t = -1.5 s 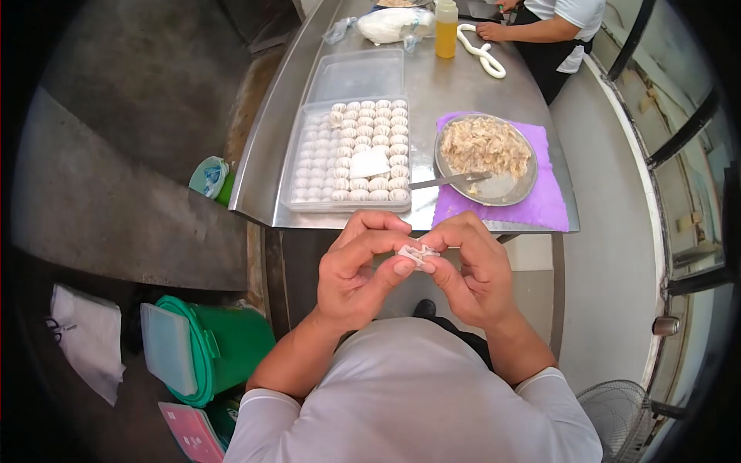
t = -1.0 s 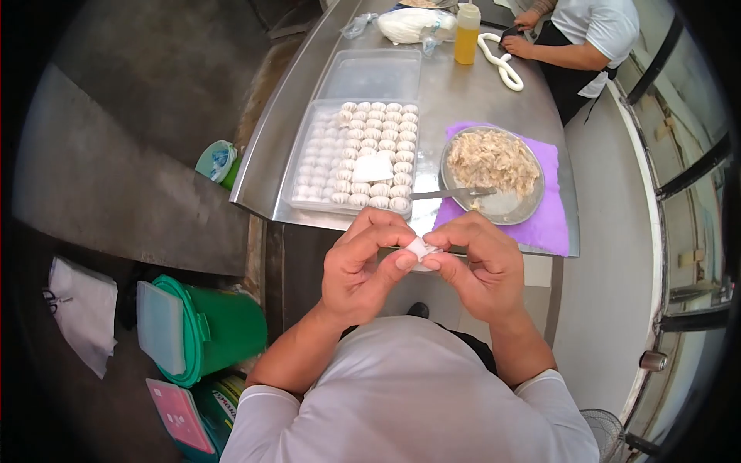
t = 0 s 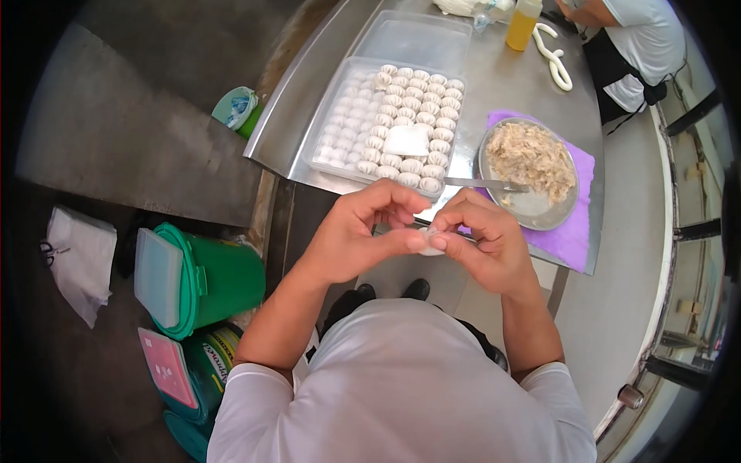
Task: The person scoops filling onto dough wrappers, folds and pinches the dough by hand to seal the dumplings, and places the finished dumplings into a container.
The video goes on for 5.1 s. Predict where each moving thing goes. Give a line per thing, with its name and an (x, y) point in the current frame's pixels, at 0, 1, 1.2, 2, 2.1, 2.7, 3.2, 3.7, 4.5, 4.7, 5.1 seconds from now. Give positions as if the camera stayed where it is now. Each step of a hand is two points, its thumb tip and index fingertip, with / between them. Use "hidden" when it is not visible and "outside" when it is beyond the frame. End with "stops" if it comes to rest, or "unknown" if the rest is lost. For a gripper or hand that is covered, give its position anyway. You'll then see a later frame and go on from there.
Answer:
white pleated dumpling: (430, 242) (355, 146) (352, 140) (360, 113) (364, 113) (362, 115) (363, 82) (379, 88) stops
left hand: (420, 235)/(424, 229) (354, 156)/(367, 134) (350, 148)/(360, 127) (361, 121)/(367, 104) (364, 121)/(369, 103) (364, 122)/(369, 103) (363, 90)/(363, 73) (376, 95)/(383, 82) (370, 97)/(362, 77) (379, 102)/(371, 82) (356, 118)/(353, 109)
right hand: (434, 241)/(434, 229) (374, 140)/(375, 159) (373, 132)/(372, 152) (405, 99)/(397, 121) (392, 109)/(391, 129) (387, 110)/(388, 132) (404, 121)/(405, 128) (407, 103)/(411, 101) (402, 83)/(403, 77) (402, 85)/(405, 81) (403, 151)/(404, 138)

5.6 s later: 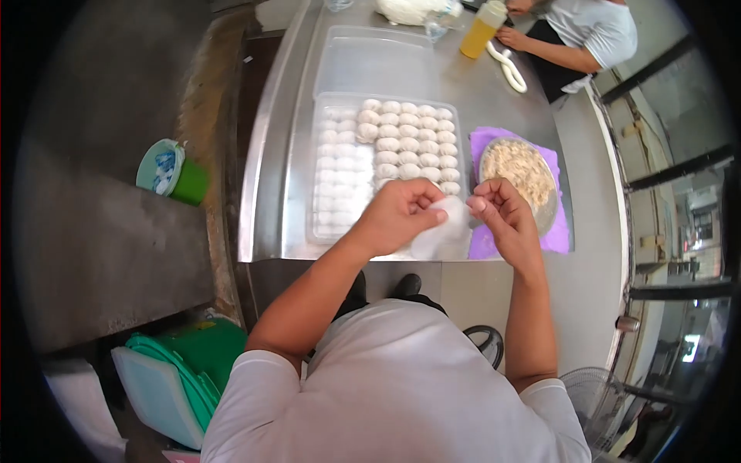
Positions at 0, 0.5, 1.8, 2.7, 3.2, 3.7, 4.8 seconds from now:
flat white dough wrapper: (443, 226) (526, 254) (544, 274) (491, 287) (287, 280) (210, 322) (480, 268)
flat metal filling knife: hidden (510, 211) (487, 207) stops
small scrap of dough: hidden hidden hidden hidden (355, 308) (148, 229) hidden
left hand: (447, 221)/(450, 214) (510, 227)/(517, 207) (552, 256)/(555, 248) (500, 272)/(500, 266) (262, 277)/(269, 267) (196, 316)/(197, 311) (490, 242)/(488, 223)
right hand: (477, 200)/(478, 197) (551, 246)/(533, 233) (568, 245)/(547, 253) (518, 270)/(516, 260) (366, 310)/(358, 303) (152, 217)/(141, 218) (500, 268)/(473, 256)

